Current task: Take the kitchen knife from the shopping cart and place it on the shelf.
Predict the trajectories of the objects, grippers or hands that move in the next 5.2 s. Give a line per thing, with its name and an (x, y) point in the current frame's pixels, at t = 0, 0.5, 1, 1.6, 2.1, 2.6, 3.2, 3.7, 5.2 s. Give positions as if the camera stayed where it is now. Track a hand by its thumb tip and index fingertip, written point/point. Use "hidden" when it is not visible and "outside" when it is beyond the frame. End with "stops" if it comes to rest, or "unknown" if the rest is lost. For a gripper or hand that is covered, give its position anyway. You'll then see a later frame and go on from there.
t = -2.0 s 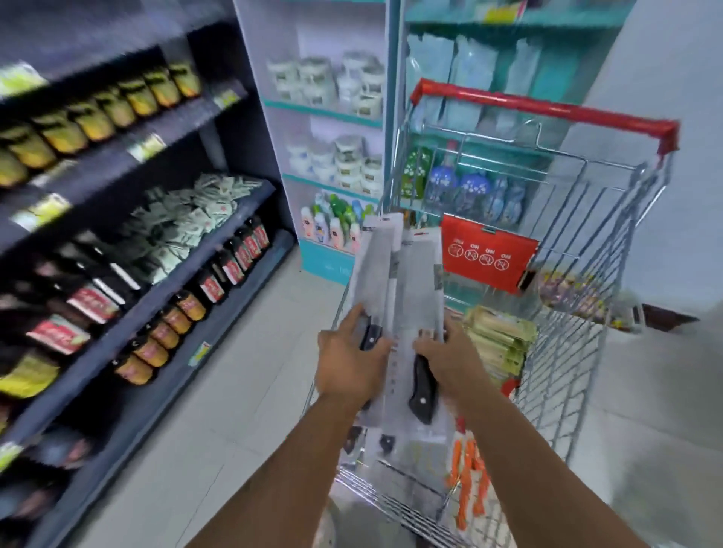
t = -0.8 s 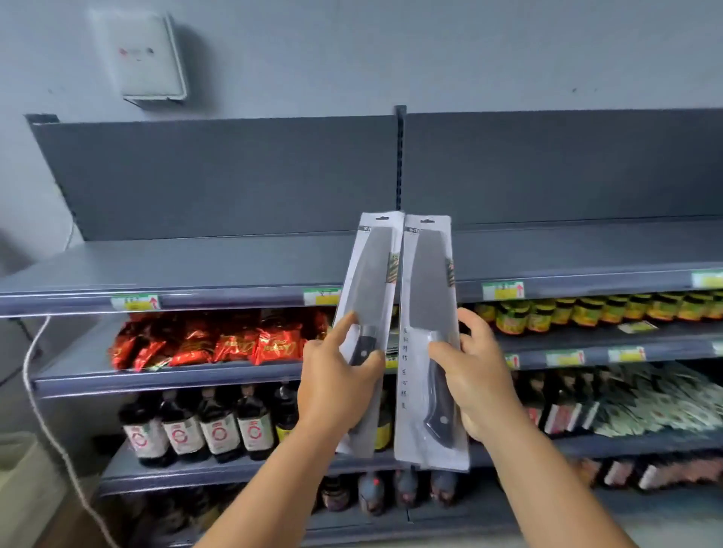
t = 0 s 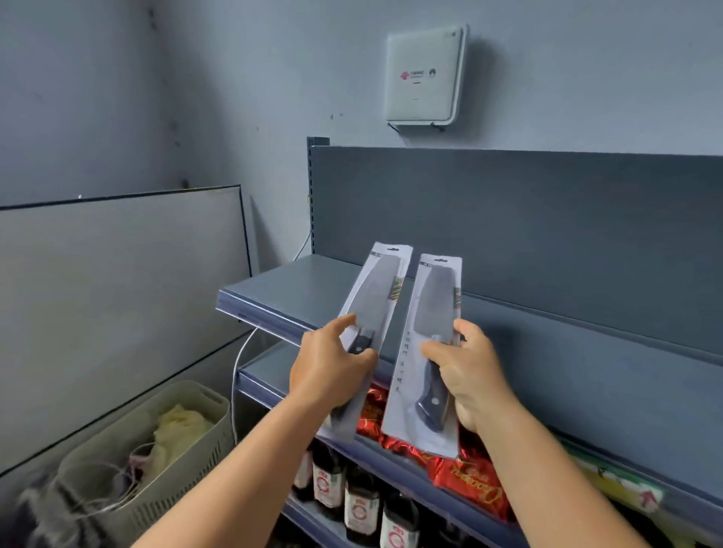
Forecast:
packaged kitchen knife: (364, 333) (299, 287) (296, 286) (289, 285) stops
packaged kitchen knife: (428, 345) (338, 296) (327, 294) stops
left hand: (371, 347)/(355, 309) (297, 295)/(294, 272) (293, 288)/(292, 285) (316, 275)/(314, 268) (434, 391)/(451, 357) outside unknown
right hand: (423, 349)/(431, 325) (330, 297)/(340, 287) (325, 292)/(340, 292) (337, 277)/(360, 262) (449, 398)/(499, 376) outside unknown

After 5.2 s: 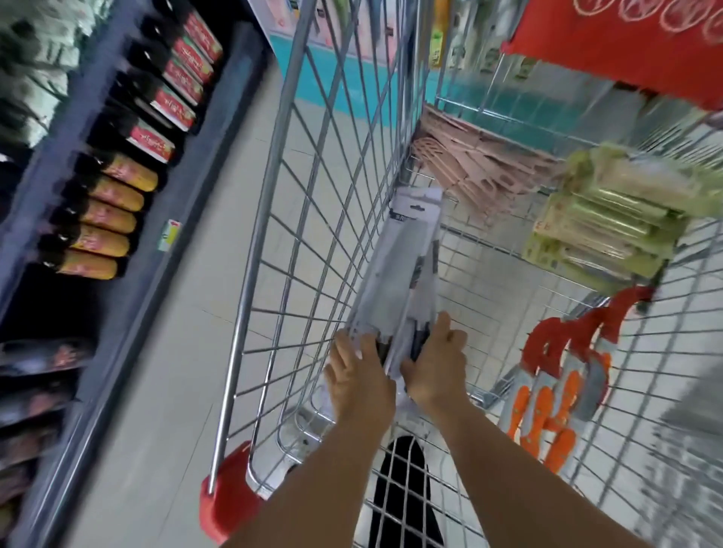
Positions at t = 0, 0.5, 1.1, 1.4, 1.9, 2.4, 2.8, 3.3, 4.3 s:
packaged kitchen knife: (386, 303) (409, 302) (387, 161) hidden hidden hidden hidden hidden hidden
packaged kitchen knife: (423, 311) (454, 322) (579, 174) hidden hidden hidden hidden hidden hidden
left hand: (386, 377)/(369, 338) (409, 380)/(387, 320) (414, 399)/(348, 237) unknown
right hand: (403, 362)/(437, 319) (449, 360)/(477, 303) (543, 358)/(641, 172) unknown

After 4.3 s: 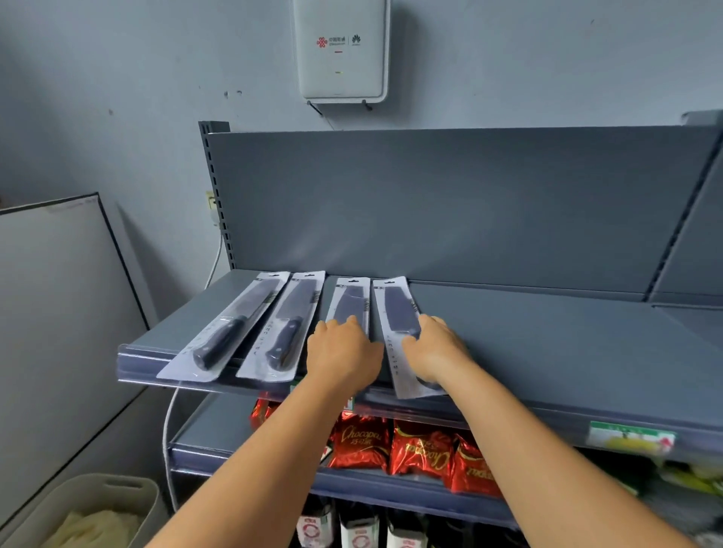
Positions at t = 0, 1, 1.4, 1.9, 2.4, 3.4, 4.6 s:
left hand: (374, 341)/(357, 339) outside unknown
right hand: (412, 335)/(415, 325) outside unknown

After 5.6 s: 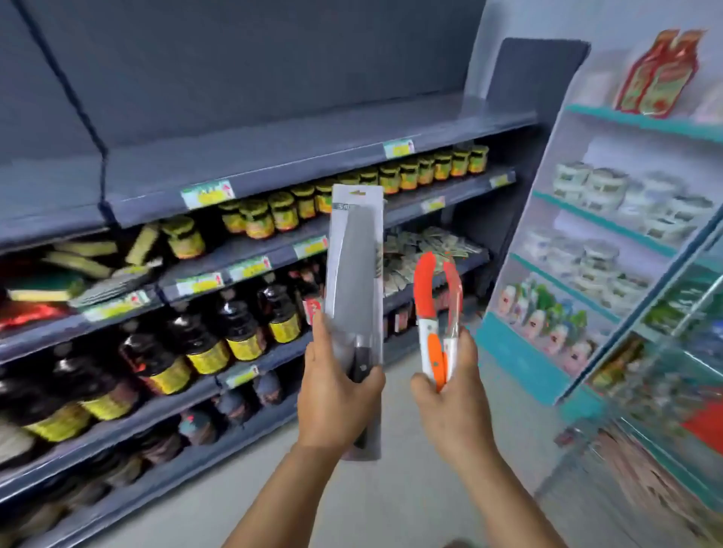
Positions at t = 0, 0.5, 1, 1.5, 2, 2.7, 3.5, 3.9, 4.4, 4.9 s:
packaged kitchen knife: (356, 316) outside outside outside outside outside hidden hidden hidden hidden
pair of orange peeler knives: (437, 322) (47, 317) outside outside outside outside outside hidden hidden hidden
left hand: (382, 364)/(325, 306) outside outside outside outside outside (86, 403)/(112, 360) (257, 535)/(283, 475) outside outside
right hand: (416, 373)/(446, 326) outside/(49, 309) outside outside outside outside (111, 398)/(157, 366) (284, 536)/(326, 501) outside outside

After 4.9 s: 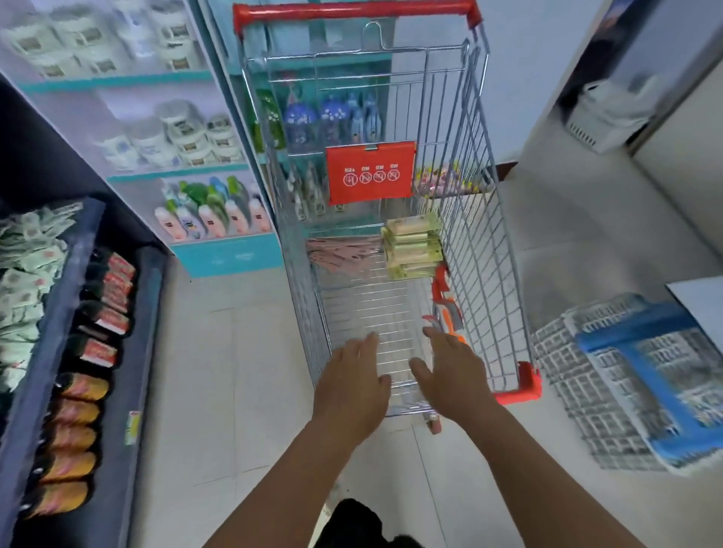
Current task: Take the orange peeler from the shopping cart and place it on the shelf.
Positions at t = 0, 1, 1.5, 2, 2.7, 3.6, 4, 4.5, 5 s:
pair of orange peeler knives: hidden (432, 323) (401, 315) (385, 323) (382, 343) (324, 239) (151, 213) outside hidden
pair of orange peeler knives: (447, 311) (447, 311) (440, 304) (435, 313) (405, 350) (361, 237) (221, 202) outside hidden
left hand: (390, 363)/(377, 321) (416, 334)/(410, 312) (401, 325)/(393, 314) (378, 341)/(371, 326) (371, 358)/(365, 344) (326, 266)/(319, 262) (175, 266)/(159, 260) outside unknown
right hand: (412, 355)/(423, 324) (432, 342)/(449, 321) (437, 327)/(439, 302) (435, 323)/(441, 308) (397, 362)/(414, 350) (351, 253)/(355, 239) (232, 233)/(223, 206) outside unknown

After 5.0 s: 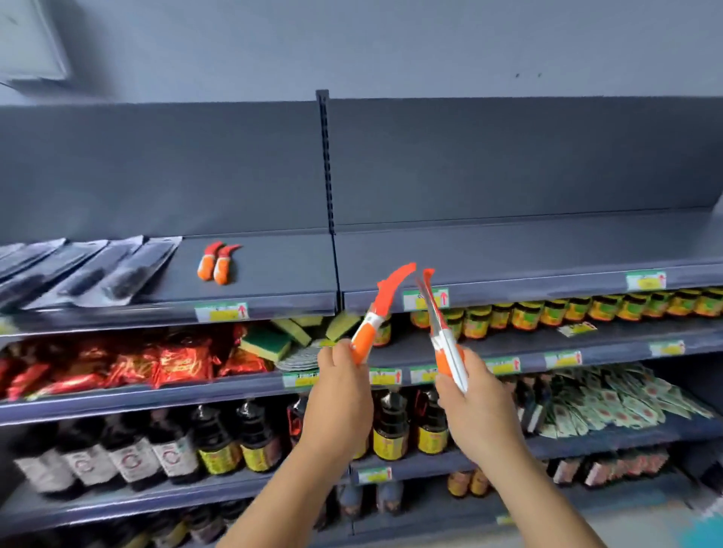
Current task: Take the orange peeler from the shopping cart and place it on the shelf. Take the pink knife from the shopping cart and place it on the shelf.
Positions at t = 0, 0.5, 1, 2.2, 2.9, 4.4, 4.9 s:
pair of orange peeler knives: (374, 318) (253, 243) (254, 248) (235, 250) hidden hidden hidden
pair of orange peeler knives: (441, 333) (311, 243) (291, 242) (262, 248) hidden hidden hidden
left hand: (357, 357)/(353, 343) (239, 263)/(241, 261) (250, 267)/(243, 240) (293, 304)/(292, 278) outside/(486, 546) outside outside
right hand: (436, 371)/(443, 347) (314, 267)/(312, 256) (303, 259)/(302, 244) (305, 285)/(324, 266) outside unknown

